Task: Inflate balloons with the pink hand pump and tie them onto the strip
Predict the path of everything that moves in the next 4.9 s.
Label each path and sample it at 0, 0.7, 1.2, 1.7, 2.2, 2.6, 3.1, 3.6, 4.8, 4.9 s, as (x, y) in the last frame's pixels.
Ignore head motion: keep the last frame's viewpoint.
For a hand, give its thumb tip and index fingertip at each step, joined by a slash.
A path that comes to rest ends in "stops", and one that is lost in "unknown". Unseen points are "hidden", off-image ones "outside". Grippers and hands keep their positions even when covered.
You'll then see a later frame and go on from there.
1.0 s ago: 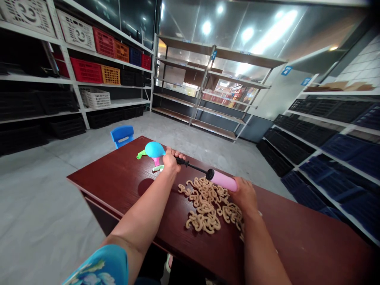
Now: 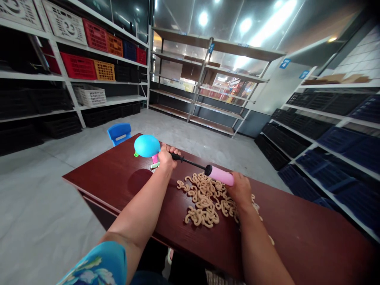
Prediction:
pink hand pump: (220, 175) (219, 174) (206, 172) (224, 176) (205, 173) (224, 176) (206, 173) (224, 176) (207, 172) (206, 171)
left hand: (164, 142)/(167, 151) (166, 142)/(169, 152) (174, 146)/(177, 155) (164, 142)/(168, 152) (176, 146)/(178, 156) (164, 143)/(167, 152) (175, 147)/(178, 157) (166, 144)/(169, 153) (175, 147)/(178, 157) (176, 147)/(179, 157)
right hand: (230, 181)/(230, 176) (228, 181)/(230, 174) (217, 180)/(218, 173) (233, 182)/(232, 175) (215, 182)/(214, 172) (233, 181)/(233, 174) (216, 181)/(216, 170) (233, 181)/(233, 175) (218, 179)/(219, 168) (216, 180)/(217, 168)

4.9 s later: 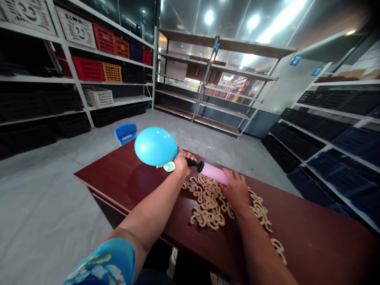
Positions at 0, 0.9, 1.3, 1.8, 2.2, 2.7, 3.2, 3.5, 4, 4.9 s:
pink hand pump: (213, 172) (212, 172) (232, 177) (214, 173) (225, 175) (226, 182) (248, 192) (256, 201) (262, 209) (262, 209)
blue balloon: (156, 146) (155, 145) (146, 141) (151, 144) (144, 142) (158, 145) (158, 134) (205, 137) (260, 167) (221, 125)
left hand: (182, 147)/(184, 157) (182, 147)/(184, 156) (172, 144)/(176, 153) (180, 147)/(183, 156) (173, 145)/(176, 154) (187, 151)/(190, 162) (186, 151)/(190, 159) (210, 172)/(207, 176) (218, 182)/(216, 182) (202, 156)/(201, 157)
right hand: (223, 181)/(224, 169) (218, 181)/(221, 168) (239, 183)/(240, 173) (221, 182)/(222, 168) (232, 184)/(233, 171) (210, 183)/(210, 166) (233, 186)/(234, 174) (221, 183)/(226, 171) unknown

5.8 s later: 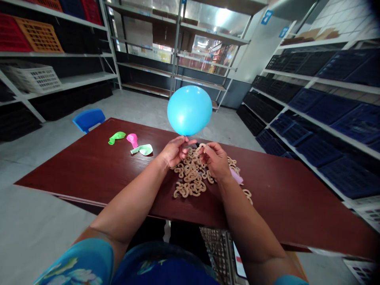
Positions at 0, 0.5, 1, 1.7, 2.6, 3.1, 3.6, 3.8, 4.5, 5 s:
blue balloon: (189, 111) (202, 110) (192, 122) (199, 114) (173, 122) (214, 122) (184, 121) (198, 123) (195, 128) (195, 127)
tan curved strip piece: (201, 146) (197, 142) (193, 144) (197, 146) (180, 141) (186, 143) (181, 145) (184, 147) (189, 149) (192, 149)
left hand: (186, 137)/(187, 140) (187, 139)/(189, 143) (190, 141)/(189, 146) (186, 140)/(186, 146) (183, 139)/(182, 142) (188, 143)/(187, 145) (181, 142)/(184, 148) (183, 145)/(186, 150) (191, 151)/(190, 153) (189, 146)/(191, 151)
right hand: (207, 147)/(206, 148) (205, 152)/(198, 140) (198, 157)/(188, 147) (214, 145)/(210, 145) (194, 142)/(193, 152) (188, 147)/(185, 146) (188, 152)/(185, 152) (190, 150)/(186, 149) (188, 153)/(191, 152) (192, 147)/(194, 150)

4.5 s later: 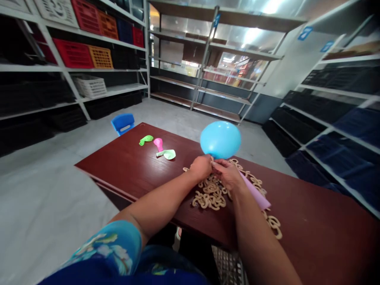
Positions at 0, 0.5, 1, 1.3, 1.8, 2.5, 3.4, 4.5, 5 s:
blue balloon: (220, 140) (221, 138) (227, 135) (214, 138) (223, 133) (229, 134) (195, 125) hidden hidden
pale mint balloon: (168, 154) (168, 154) (168, 154) (168, 154) (168, 154) (168, 154) (168, 154) (170, 155) (178, 160)
tan curved strip piece: (212, 160) (215, 160) (213, 159) (213, 158) (213, 158) (221, 168) (207, 142) hidden hidden
right hand: (212, 163)/(214, 163) (215, 158)/(217, 162) (217, 158)/(215, 159) (215, 159)/(214, 156) (218, 158)/(220, 160) (228, 157)/(228, 156) (221, 158)/(217, 157) (216, 161)/(213, 158) (190, 171)/(190, 160)

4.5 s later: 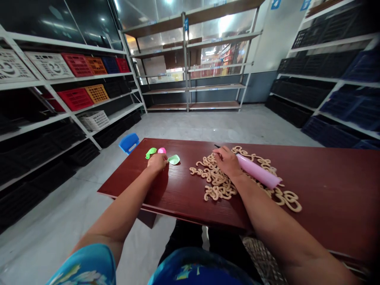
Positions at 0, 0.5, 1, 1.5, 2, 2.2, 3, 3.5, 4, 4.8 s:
pink hand pump: (255, 170) (255, 170) (255, 170) (243, 158) (233, 153) (216, 155) (214, 157) stops
pale mint balloon: (173, 160) (180, 163) (194, 162) (177, 148) (171, 150) (169, 151) (172, 152) (171, 153) (171, 153) (149, 143)
left hand: (169, 163)/(167, 161) (182, 161)/(181, 163) (187, 159)/(198, 166) (188, 142)/(189, 140) (178, 143)/(180, 140) (176, 143)/(176, 140) (180, 142)/(182, 141) (177, 143)/(181, 144) (175, 143)/(181, 149) (163, 137)/(167, 146)
right hand: (216, 153)/(213, 152) (193, 170)/(190, 160) (194, 155)/(191, 156) (226, 154)/(226, 149) (230, 159)/(232, 150) (217, 161)/(215, 151) (215, 163)/(214, 153) (210, 163)/(209, 151) (213, 162)/(211, 145) (219, 163)/(222, 155)

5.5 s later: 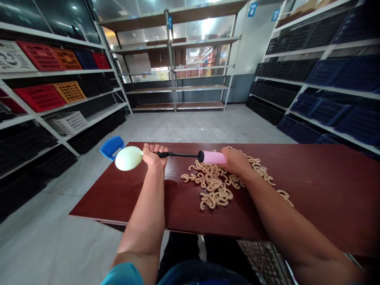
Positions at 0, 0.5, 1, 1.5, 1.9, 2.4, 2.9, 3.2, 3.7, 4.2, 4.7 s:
pink hand pump: (214, 158) (200, 161) (211, 159) (202, 160) (210, 159) (205, 160) (206, 161) (203, 161) (206, 161) (211, 159) (202, 162)
pale mint balloon: (129, 158) (141, 155) (127, 160) (131, 154) (128, 159) (126, 156) (135, 157) (134, 153) (131, 158) (119, 160) (136, 156)
left hand: (146, 143)/(150, 152) (161, 142)/(165, 152) (145, 144)/(150, 153) (153, 142)/(158, 152) (149, 144)/(154, 153) (151, 143)/(155, 153) (158, 144)/(163, 154) (160, 142)/(164, 153) (155, 143)/(161, 154) (147, 143)/(152, 153) (162, 143)/(167, 155)
right hand: (221, 162)/(223, 155) (206, 166)/(210, 159) (219, 164)/(221, 157) (210, 166)/(213, 159) (218, 164)/(220, 157) (213, 165)/(215, 158) (214, 165)/(216, 158) (212, 166)/(213, 159) (214, 167)/(216, 159) (219, 164)/(220, 157) (210, 167)/(212, 161)

